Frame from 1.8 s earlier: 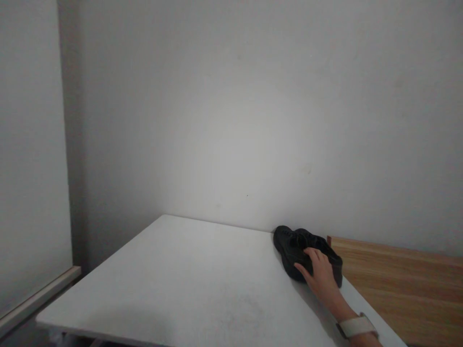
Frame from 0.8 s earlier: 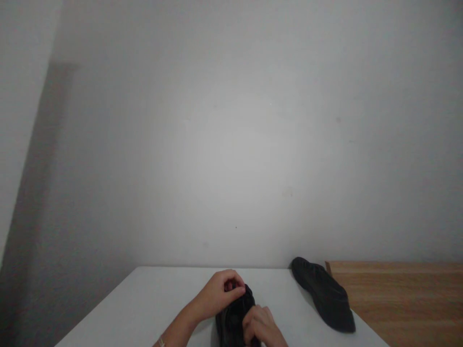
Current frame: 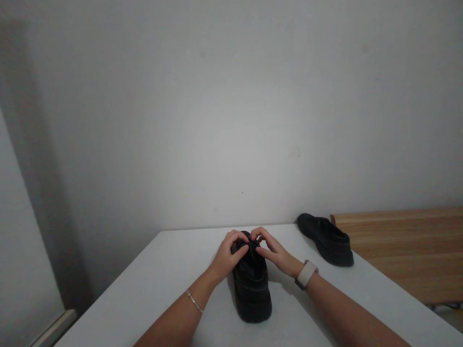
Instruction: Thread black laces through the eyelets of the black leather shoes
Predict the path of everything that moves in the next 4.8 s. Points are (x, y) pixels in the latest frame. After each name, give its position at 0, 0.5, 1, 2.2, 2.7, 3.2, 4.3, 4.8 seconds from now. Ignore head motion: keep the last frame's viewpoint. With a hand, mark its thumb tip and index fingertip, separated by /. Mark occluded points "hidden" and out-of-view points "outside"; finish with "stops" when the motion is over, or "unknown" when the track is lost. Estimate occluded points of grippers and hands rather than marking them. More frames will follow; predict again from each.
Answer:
left hand: (249, 246)/(249, 243) (250, 246)/(250, 244) (250, 246)/(251, 243) (251, 249)/(252, 247) (228, 225)/(233, 255) (245, 248)/(241, 249) (245, 245)/(239, 246) (244, 241)/(239, 246)
right hand: (257, 247)/(253, 240) (257, 246)/(255, 245) (257, 240)/(256, 243) (264, 231)/(257, 241) (257, 241)/(255, 243) (255, 237)/(256, 241) (258, 234)/(260, 240) (261, 237)/(263, 242)

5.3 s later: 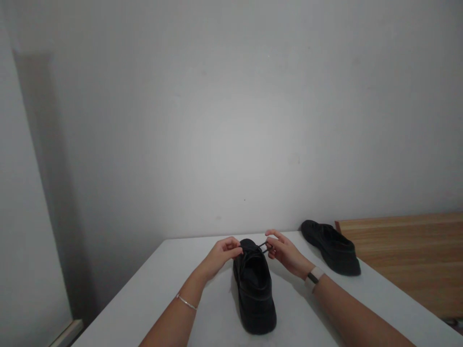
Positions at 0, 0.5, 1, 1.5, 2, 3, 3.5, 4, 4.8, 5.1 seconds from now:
left hand: (244, 250)/(241, 252) (240, 245)/(241, 249) (237, 242)/(235, 262) (244, 251)/(241, 255) (243, 252)/(240, 256) (237, 246)/(235, 251) (235, 240)/(231, 250) (235, 242)/(236, 257) (244, 253)/(240, 255) (240, 247)/(238, 251)
right hand: (268, 239)/(266, 237) (271, 236)/(266, 232) (262, 248)/(263, 253) (261, 247)/(262, 253) (262, 249)/(264, 254) (269, 242)/(269, 245) (273, 236)/(277, 244) (271, 237)/(271, 248) (261, 249)/(260, 250) (259, 248)/(261, 252)

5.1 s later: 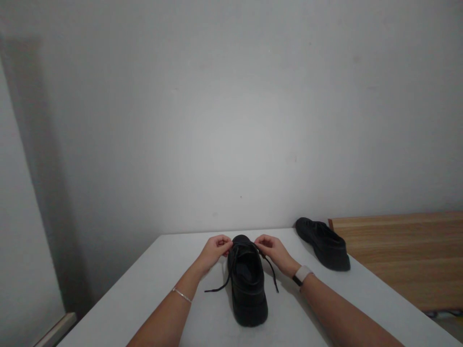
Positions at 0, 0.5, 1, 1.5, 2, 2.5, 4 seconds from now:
left hand: (235, 243)/(233, 247) (236, 246)/(233, 248) (235, 246)/(232, 249) (234, 251)/(231, 249) (228, 237)/(226, 239) (224, 236)/(230, 238) (234, 246)/(235, 249)
right hand: (253, 244)/(255, 247) (254, 242)/(254, 246) (254, 242)/(255, 247) (256, 243)/(258, 248) (264, 233)/(266, 240) (274, 225)/(267, 225) (253, 245)/(251, 248)

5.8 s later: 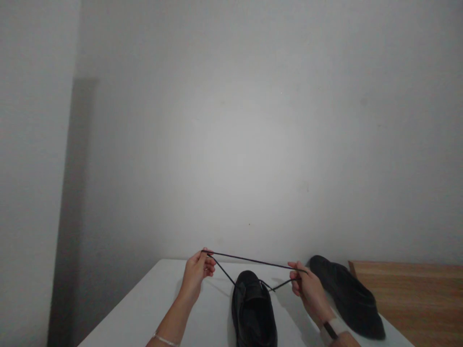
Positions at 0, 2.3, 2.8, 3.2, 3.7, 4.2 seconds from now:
black leather shoe: (253, 313) (253, 313) (253, 313) (253, 313) (253, 313) (237, 336)
black shoelace: (250, 261) outside outside outside outside hidden
gray insole: hidden hidden hidden (230, 278) (107, 340) (117, 339)
left hand: (209, 249)/(213, 255) outside/(130, 345) outside/(127, 338) outside/(118, 332) outside outside/(106, 344)

